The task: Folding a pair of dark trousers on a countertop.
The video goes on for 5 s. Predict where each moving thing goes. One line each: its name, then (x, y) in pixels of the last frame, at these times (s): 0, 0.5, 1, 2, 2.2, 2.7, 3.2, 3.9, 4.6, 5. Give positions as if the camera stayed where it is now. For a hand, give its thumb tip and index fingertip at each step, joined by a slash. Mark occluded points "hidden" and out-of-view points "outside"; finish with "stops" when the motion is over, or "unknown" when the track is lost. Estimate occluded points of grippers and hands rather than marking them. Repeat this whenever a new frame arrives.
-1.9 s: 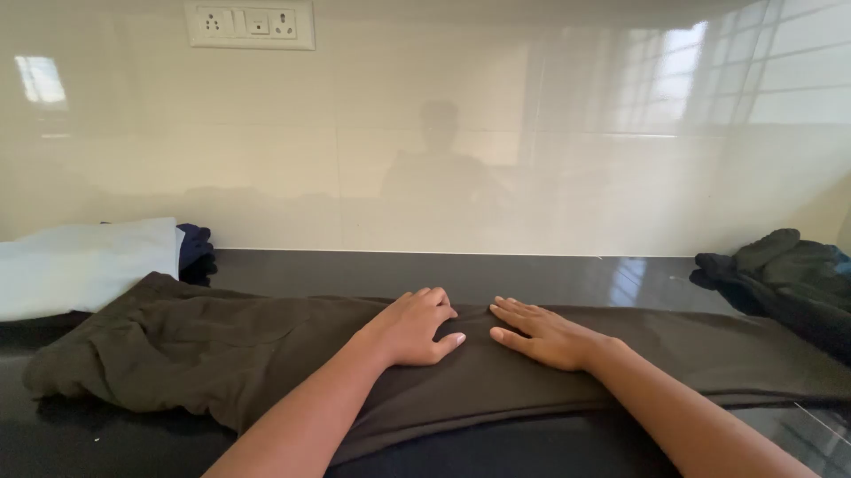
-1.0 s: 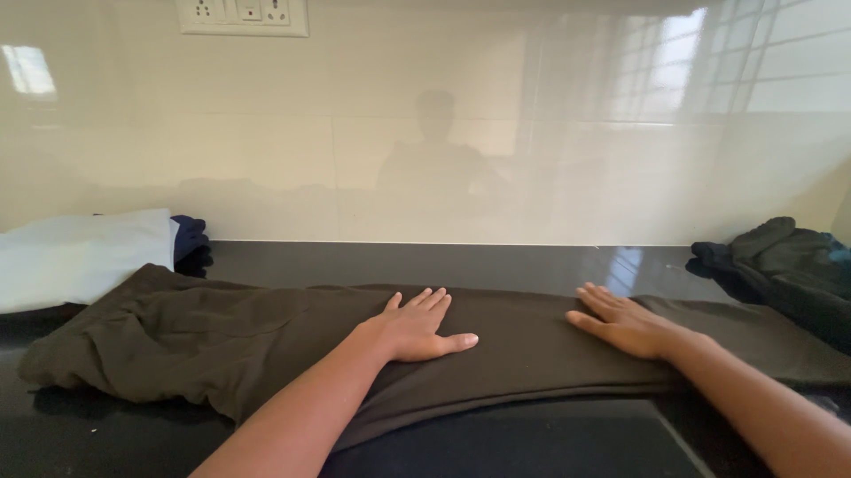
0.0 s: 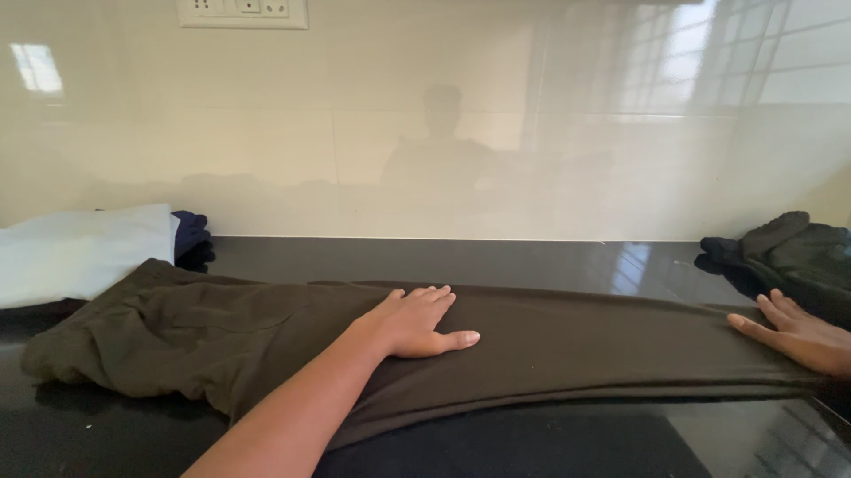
left hand: (471, 341)/(447, 295) (498, 350)/(506, 292) (523, 404)/(528, 361) (528, 359)/(502, 362) (527, 373)/(501, 370) (509, 391)/(520, 372) (501, 390)/(489, 385) (529, 396)/(499, 381) (529, 407)/(497, 398) (546, 427)/(497, 403)
right hand: (749, 363)/(729, 320) (748, 345)/(726, 319) (737, 344)/(716, 320) (736, 345)/(717, 319) (734, 346)/(714, 319) (734, 351)/(719, 316) (728, 336)/(728, 308) (738, 342)/(718, 316) stops

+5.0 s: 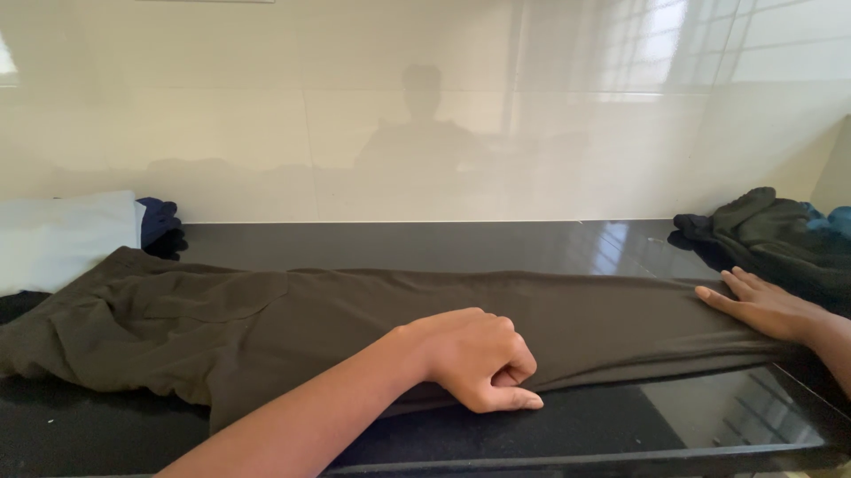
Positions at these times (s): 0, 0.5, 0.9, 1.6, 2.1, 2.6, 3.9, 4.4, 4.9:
left hand: (529, 405)/(480, 384) (532, 346)/(471, 349) (452, 307)/(438, 292) (448, 307)/(430, 274) stops
right hand: (712, 316)/(694, 292) (709, 320)/(695, 296) (710, 321)/(694, 292) (706, 291)/(726, 279) (716, 317)/(694, 295) (734, 281)/(769, 297) unknown

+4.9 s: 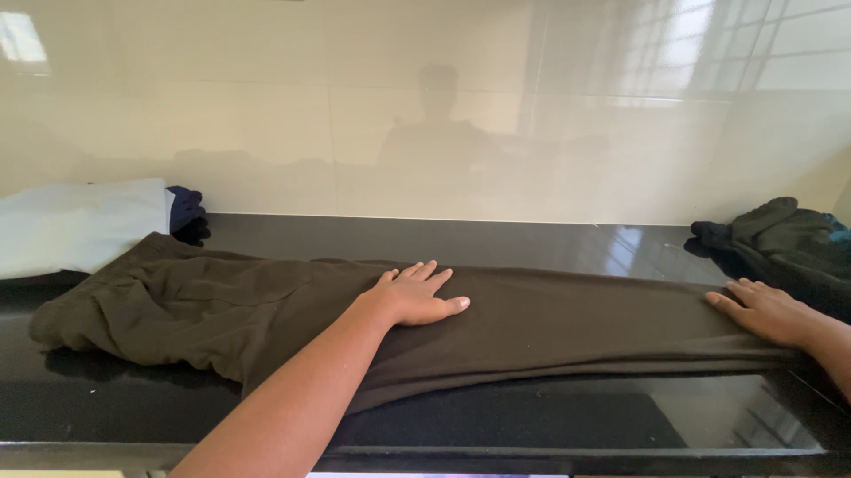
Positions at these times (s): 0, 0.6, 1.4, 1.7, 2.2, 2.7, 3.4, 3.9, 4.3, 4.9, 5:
right hand: (728, 312)/(707, 294) (713, 325)/(693, 296) (722, 308)/(704, 290) (728, 307)/(707, 289) (698, 288)/(724, 276) (499, 298)/(502, 268) (535, 300)/(538, 271) (640, 297)/(642, 272) (709, 295)/(705, 279) (745, 340)/(711, 306) (727, 310)/(726, 280)

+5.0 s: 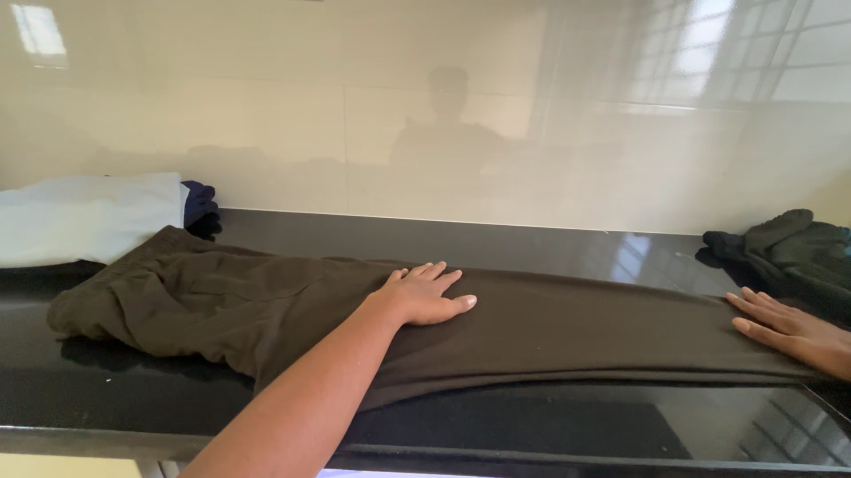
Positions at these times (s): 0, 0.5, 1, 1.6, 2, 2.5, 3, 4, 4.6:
left hand: (472, 302)/(457, 270) (469, 301)/(455, 269) (456, 304)/(443, 273) (455, 298)/(447, 278) (441, 288)/(428, 273) (424, 282)/(399, 262) (415, 280)/(384, 257) stops
right hand: (738, 324)/(738, 293) (755, 348)/(726, 320) (758, 354)/(725, 320) (758, 357)/(727, 319) (758, 356)/(728, 319) (757, 364)/(732, 321) (761, 361)/(732, 319) (760, 355)/(735, 321) (753, 361)/(726, 319)

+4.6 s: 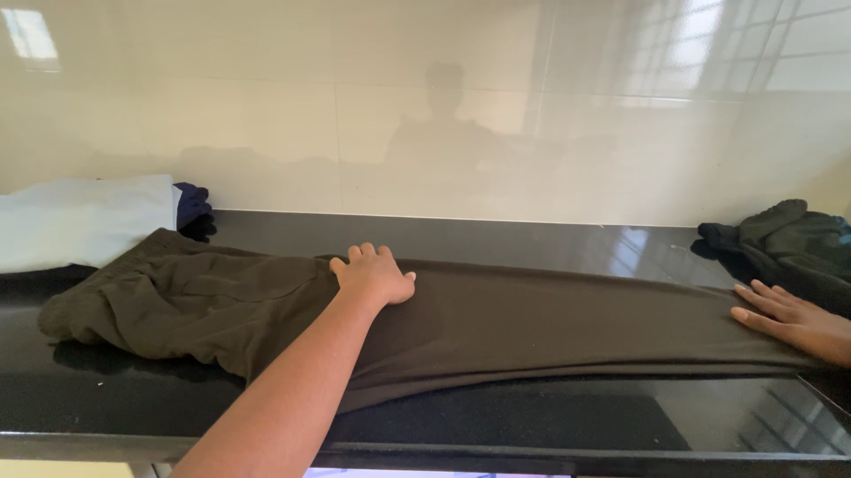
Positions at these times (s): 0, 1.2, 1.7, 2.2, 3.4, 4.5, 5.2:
left hand: (408, 278)/(378, 256) (452, 292)/(443, 269) (451, 292)/(443, 268) (453, 295)/(444, 270) (450, 293)/(442, 269) (524, 326)/(525, 323) (509, 373)/(497, 364)
right hand: (746, 349)/(719, 308) (750, 350)/(726, 311) (722, 310)/(740, 269) (475, 317)/(476, 275) (606, 301)/(606, 272) (684, 315)/(688, 274) (742, 364)/(741, 325)

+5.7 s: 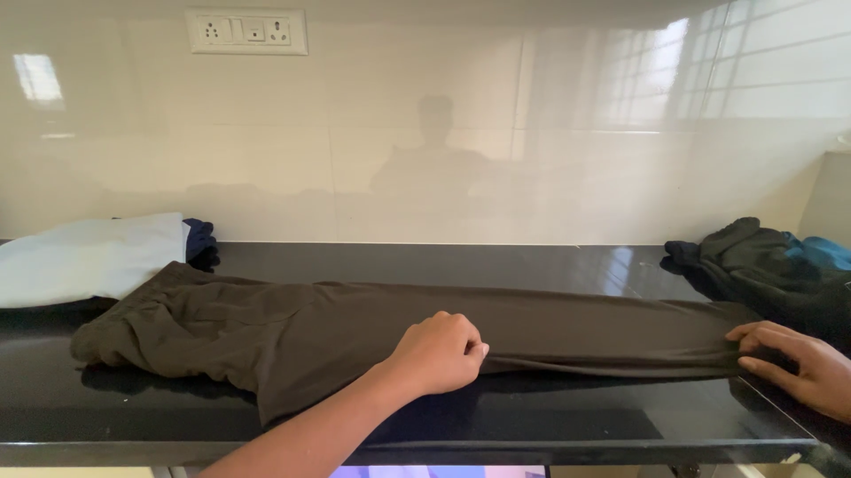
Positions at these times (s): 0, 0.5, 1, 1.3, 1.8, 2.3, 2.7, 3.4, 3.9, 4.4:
left hand: (480, 349)/(469, 367) (504, 371)/(468, 359) (491, 374)/(467, 368) (470, 372)/(459, 376) (473, 374)/(462, 381) (475, 376)/(458, 389) (490, 402)/(458, 400) (431, 330)/(414, 305) stops
right hand: (736, 361)/(745, 358) (742, 366)/(748, 358) (767, 361)/(745, 346) (768, 370)/(759, 352) (801, 364)/(782, 341) (800, 366)/(790, 355) (825, 374)/(802, 358) (513, 347)/(520, 304) (583, 349)/(585, 315) (728, 354)/(714, 332)

